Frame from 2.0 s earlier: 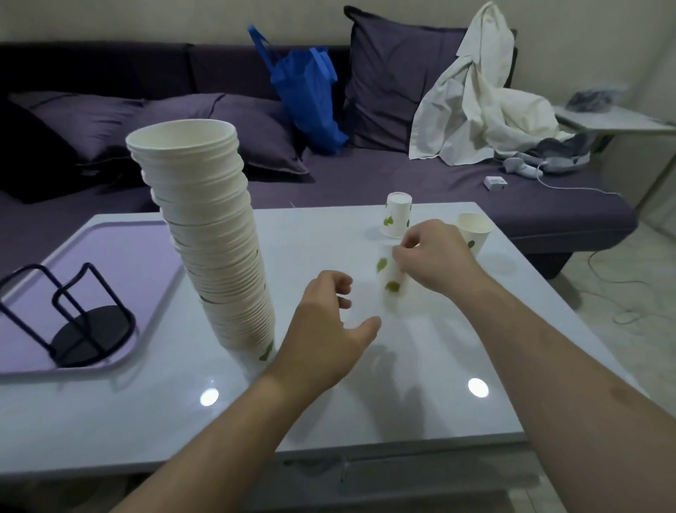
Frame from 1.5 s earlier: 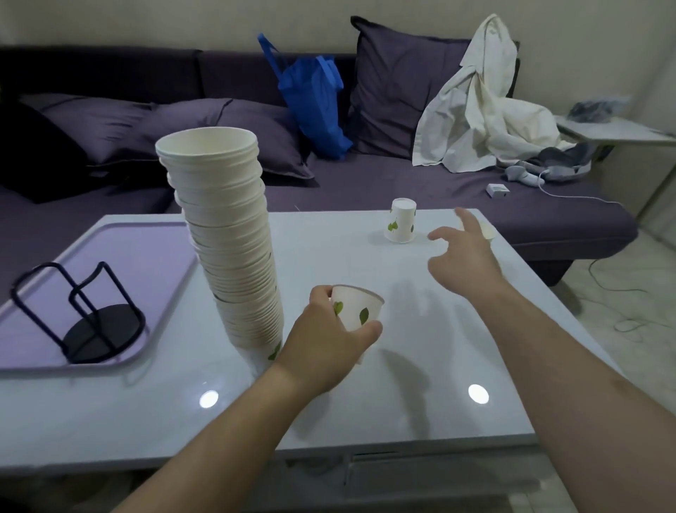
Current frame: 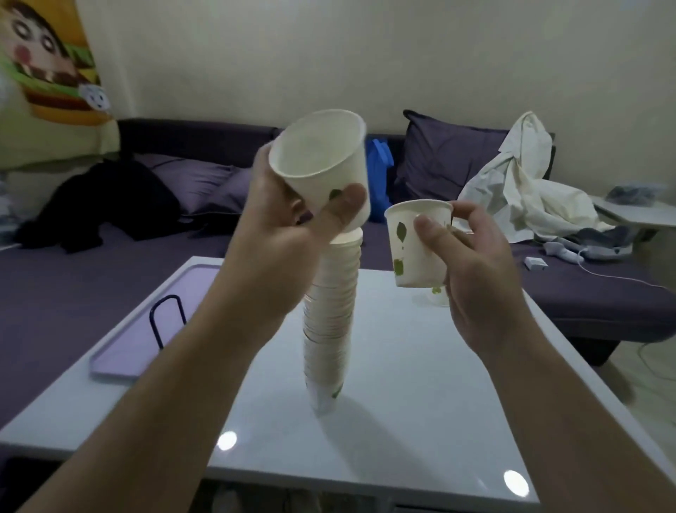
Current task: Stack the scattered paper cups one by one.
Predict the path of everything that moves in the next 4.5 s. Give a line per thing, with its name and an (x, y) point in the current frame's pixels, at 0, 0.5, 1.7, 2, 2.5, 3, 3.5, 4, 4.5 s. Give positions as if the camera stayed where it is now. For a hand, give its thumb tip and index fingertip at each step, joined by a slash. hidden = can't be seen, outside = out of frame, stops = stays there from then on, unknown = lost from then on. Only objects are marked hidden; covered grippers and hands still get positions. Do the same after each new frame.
white paper cup with green leaf print: (325, 171) (333, 232) hidden hidden hidden hidden hidden hidden hidden
white paper cup with green leaf print: (419, 243) (411, 195) (331, 231) (334, 227) (334, 227) (334, 227) (334, 227) (334, 227) hidden
white paper cup with green leaf print: (437, 293) (437, 293) (437, 293) (437, 293) (437, 293) (437, 299) (433, 333) (417, 182) (316, 227)
left hand: (358, 199)/(321, 150) (362, 256)/(329, 213) (361, 272)/(313, 213) (410, 296)/(409, 259) (412, 361)/(404, 323) (413, 365)/(415, 338) (425, 329)/(405, 299) (351, 257)/(316, 205) (322, 301)/(301, 253)
right hand: (421, 220)/(432, 210) (421, 184)/(443, 176) (360, 209)/(353, 186) (427, 262)/(416, 265) (439, 297)/(447, 260) (441, 299)/(447, 288) (439, 324)/(414, 300) (399, 209)/(433, 137) (322, 243)/(333, 191)

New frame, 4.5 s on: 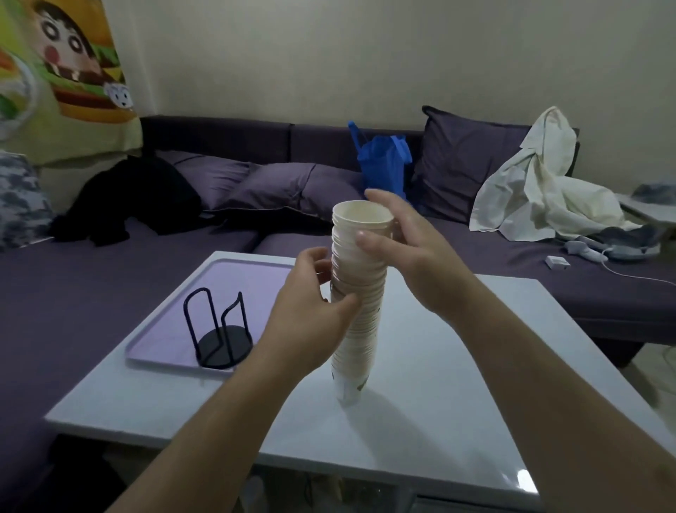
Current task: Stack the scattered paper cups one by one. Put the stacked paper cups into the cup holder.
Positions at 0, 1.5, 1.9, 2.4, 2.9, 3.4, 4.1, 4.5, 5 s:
tall stack of paper cups: (358, 301) (393, 256) (392, 262) (392, 262) (392, 262) (392, 262) (392, 262) (394, 268) (365, 255)
black wire cup holder: (220, 333) (220, 333) (220, 333) (217, 334) (232, 321) (306, 363) stops
left hand: (355, 296)/(334, 249) (366, 334)/(353, 295) (231, 288)/(219, 279) (199, 342)/(198, 350) (209, 322)/(213, 325) (291, 364)/(298, 363) (271, 323)/(269, 299) (401, 233)/(421, 176) (323, 189)/(314, 227)
right hand: (358, 240)/(366, 189) (380, 337)/(403, 307) (342, 369)/(337, 374) (230, 354)/(252, 311) (250, 338)/(236, 324) (326, 383)/(321, 369) (393, 369)/(400, 359) (367, 338)/(384, 319) (398, 338)/(407, 305)

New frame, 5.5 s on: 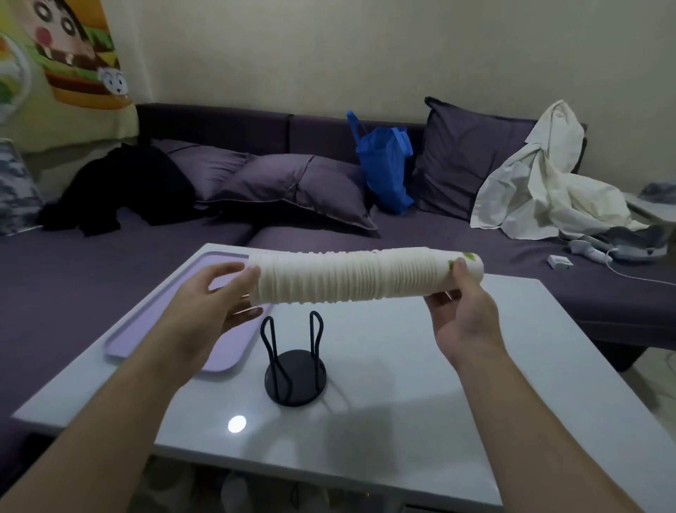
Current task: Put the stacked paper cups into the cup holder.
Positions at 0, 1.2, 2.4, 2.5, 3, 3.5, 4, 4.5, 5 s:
tall stack of paper cups: (361, 275) (298, 279) (301, 280) (299, 281) (250, 235) (201, 247) stops
black wire cup holder: (294, 364) (294, 364) (295, 372) (293, 373) (245, 331) (197, 330) stops
left hand: (259, 271)/(254, 269) (301, 360)/(298, 311) (276, 370)/(277, 331) (270, 370)/(276, 330) (219, 330)/(227, 299) (183, 320)/(182, 303) (180, 328)/(182, 307) stops
right hand: (453, 263)/(447, 262) (280, 252)/(295, 227) (311, 383)/(303, 325) (309, 382)/(299, 329) (259, 338)/(252, 289) (211, 336)/(204, 299) (204, 341)/(209, 308) (201, 321)/(207, 279) (213, 326)/(214, 288)

